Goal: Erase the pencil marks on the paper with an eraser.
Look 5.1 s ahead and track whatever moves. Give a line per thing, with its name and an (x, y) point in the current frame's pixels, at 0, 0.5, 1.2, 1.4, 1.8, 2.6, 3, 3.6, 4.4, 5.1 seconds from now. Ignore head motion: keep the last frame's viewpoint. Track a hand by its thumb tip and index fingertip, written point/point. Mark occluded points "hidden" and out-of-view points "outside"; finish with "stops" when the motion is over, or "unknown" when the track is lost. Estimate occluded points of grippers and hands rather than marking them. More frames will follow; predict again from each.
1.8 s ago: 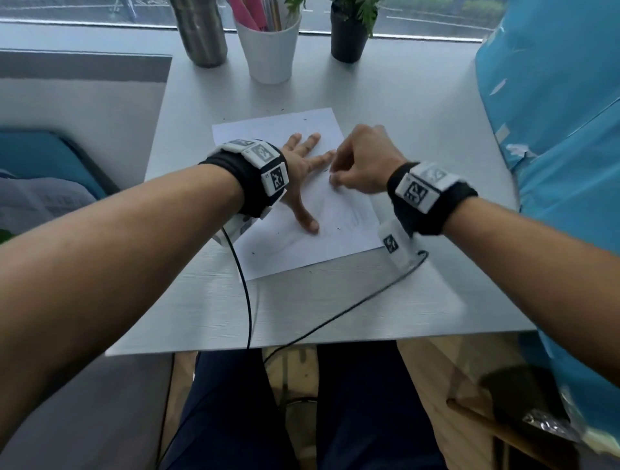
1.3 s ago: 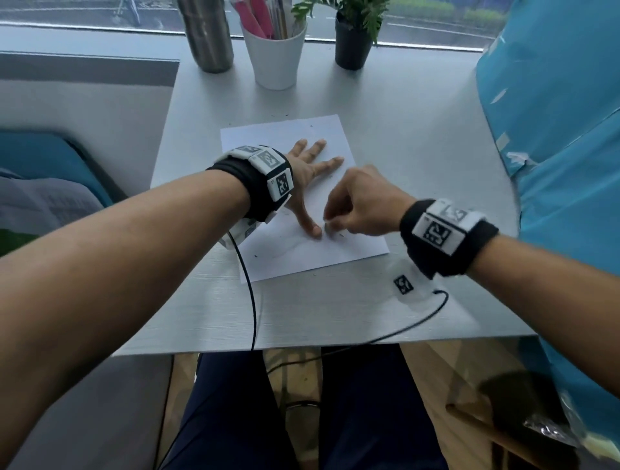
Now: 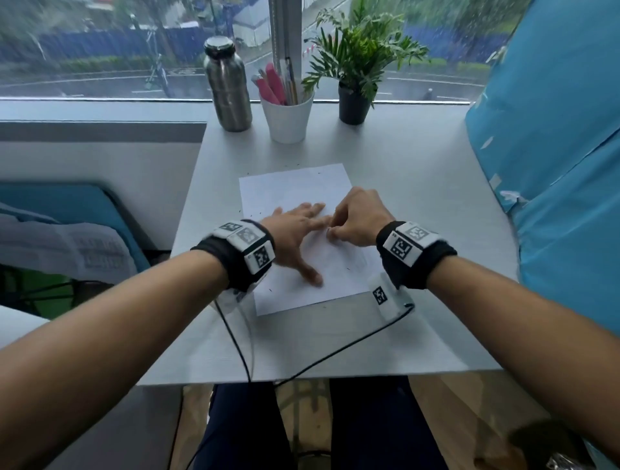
white sheet of paper: (311, 235) (311, 235) (311, 235) (311, 235) (311, 235) (311, 235) (311, 235) (286, 232) stops
small gray-white eraser: (330, 235) (336, 230) hidden hidden hidden hidden (346, 258) hidden hidden hidden
left hand: (323, 282)/(333, 212) (312, 298)/(326, 214) (314, 298)/(330, 219) (312, 301)/(330, 220) (314, 300)/(333, 218) (313, 302)/(332, 218) (316, 300)/(333, 217) (312, 306)/(322, 229) (311, 314)/(323, 228) (311, 314)/(321, 227)
right hand: (330, 233)/(331, 228) (335, 225)/(336, 223) (334, 229)/(336, 224) (322, 268)/(322, 266) (339, 233)/(341, 233) (328, 271)/(326, 271) (345, 254)/(345, 251) (332, 246)/(331, 244) (321, 274)/(323, 274) (315, 253)/(317, 254)

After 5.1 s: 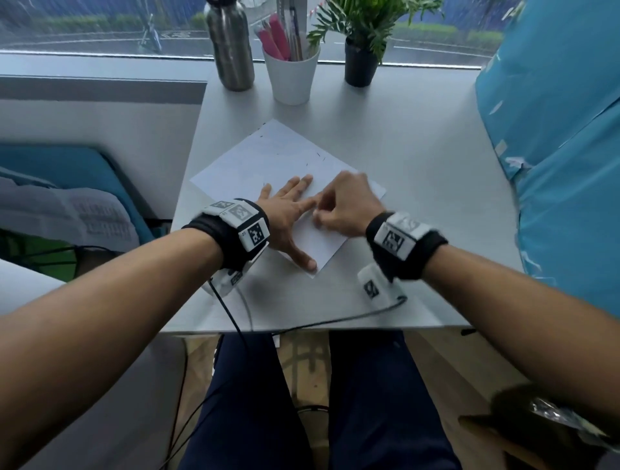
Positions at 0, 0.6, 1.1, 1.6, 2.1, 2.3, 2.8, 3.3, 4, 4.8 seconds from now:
white sheet of paper: (289, 191) (289, 193) (288, 192) (288, 192) (288, 192) (288, 192) (303, 187) (292, 184) stops
left hand: (313, 272)/(324, 190) (327, 230)/(322, 196) (334, 249)/(338, 173) (336, 247)/(339, 171) (338, 250)/(338, 171) (335, 250)/(340, 172) (299, 239)/(333, 208) (309, 264)/(322, 187) (309, 264)/(324, 186) (315, 258)/(319, 178)
right hand: (318, 214)/(320, 215) (360, 198)/(361, 197) (327, 222)/(329, 221) (353, 192)/(355, 191) (335, 206)/(339, 205) (366, 190)/(368, 190) (345, 218)/(344, 218) (317, 232)/(317, 229) (323, 219)/(321, 215) (316, 223)/(315, 224)

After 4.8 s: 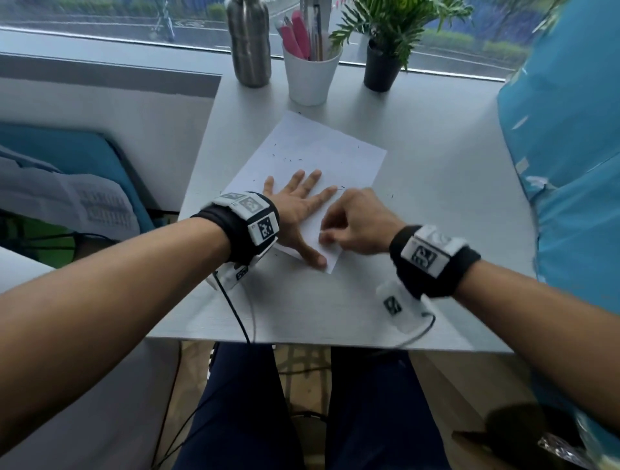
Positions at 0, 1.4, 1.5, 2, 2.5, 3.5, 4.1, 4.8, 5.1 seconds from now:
left hand: (324, 268)/(333, 184) (317, 249)/(331, 188) (315, 251)/(338, 193) (314, 259)/(335, 187) (314, 262)/(335, 185) (312, 264)/(338, 184) (309, 264)/(337, 185) stops
right hand: (327, 232)/(326, 233) (337, 212)/(338, 208) (337, 212)/(338, 208) (323, 212)/(323, 210) (334, 207)/(333, 202) (333, 253)/(331, 251) (343, 211)/(344, 209) (344, 202)/(345, 197) (354, 218)/(355, 213)

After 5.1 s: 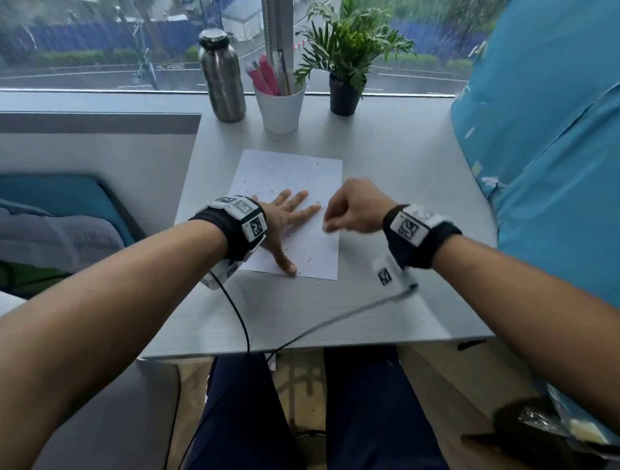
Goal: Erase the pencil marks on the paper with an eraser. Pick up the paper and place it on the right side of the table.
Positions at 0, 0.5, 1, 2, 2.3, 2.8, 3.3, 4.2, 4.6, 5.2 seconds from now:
white sheet of paper: (285, 211) (285, 211) (285, 211) (277, 173) (265, 128) (276, 100) (374, 106) (429, 131) (425, 173) (415, 176)
dark eraser shavings: hidden hidden (283, 223) (273, 219) (322, 248) stops
left hand: (291, 276)/(316, 204) (292, 276)/(316, 205) (249, 164)/(240, 150) (242, 137)/(234, 111) (214, 87)/(219, 72) (204, 57)/(212, 40) (342, 71)/(344, 68) (399, 210)/(402, 191) (371, 249)/(382, 213) (348, 230)/(337, 189)
right hand: (329, 229)/(329, 225) (334, 207)/(337, 204) (328, 212)/(328, 210) (329, 163)/(335, 160) (326, 114)/(335, 105) (368, 91)/(378, 80) (441, 114)/(450, 104) (453, 139)/(458, 139) (461, 179)/(468, 169) (434, 180)/(434, 177)

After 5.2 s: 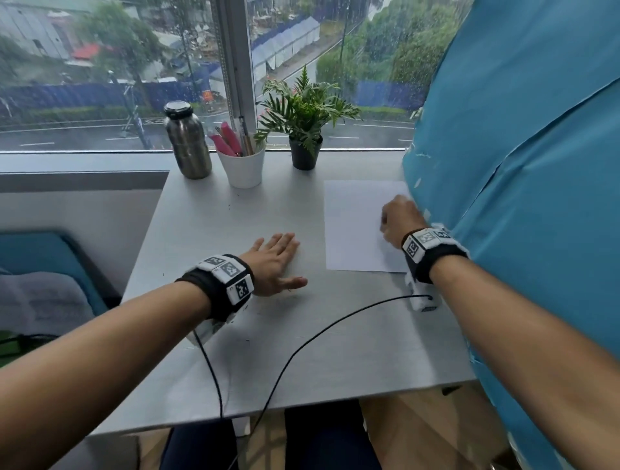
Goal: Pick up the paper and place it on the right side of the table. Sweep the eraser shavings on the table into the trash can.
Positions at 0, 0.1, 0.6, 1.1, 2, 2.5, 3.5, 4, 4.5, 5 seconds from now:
dark eraser shavings: (267, 304) (267, 304) (267, 304) (267, 304) (267, 304) (222, 279) (213, 299) (229, 294) (233, 283) (229, 275)
left hand: (305, 280)/(296, 239) (309, 279)/(300, 240) (271, 283)/(252, 242) (260, 324)/(266, 275) (217, 271)/(237, 236) (216, 286)/(233, 242) (207, 414)/(243, 343) (210, 337)/(220, 281) (235, 337)/(236, 284) (257, 333)/(261, 282)
right hand: (388, 227)/(387, 224) (375, 240)/(373, 241) (369, 252)/(371, 238) (361, 347)/(361, 327) (352, 325)/(357, 323) (355, 331)/(358, 321) (362, 346)/(362, 327) stops

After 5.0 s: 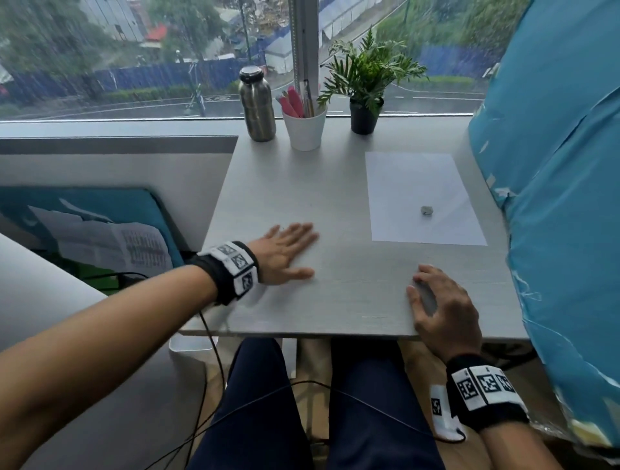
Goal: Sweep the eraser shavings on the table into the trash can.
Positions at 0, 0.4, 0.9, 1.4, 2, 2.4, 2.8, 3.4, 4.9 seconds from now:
dark eraser shavings: (293, 221) (290, 216) hidden hidden hidden (272, 231) (262, 226) stops
left hand: (315, 273)/(318, 233) (356, 274)/(352, 231) (339, 252)/(319, 211) (325, 227)/(312, 200) (328, 227)/(314, 200) (270, 244)/(258, 215) (284, 318)/(305, 275) (335, 278)/(339, 238) unknown

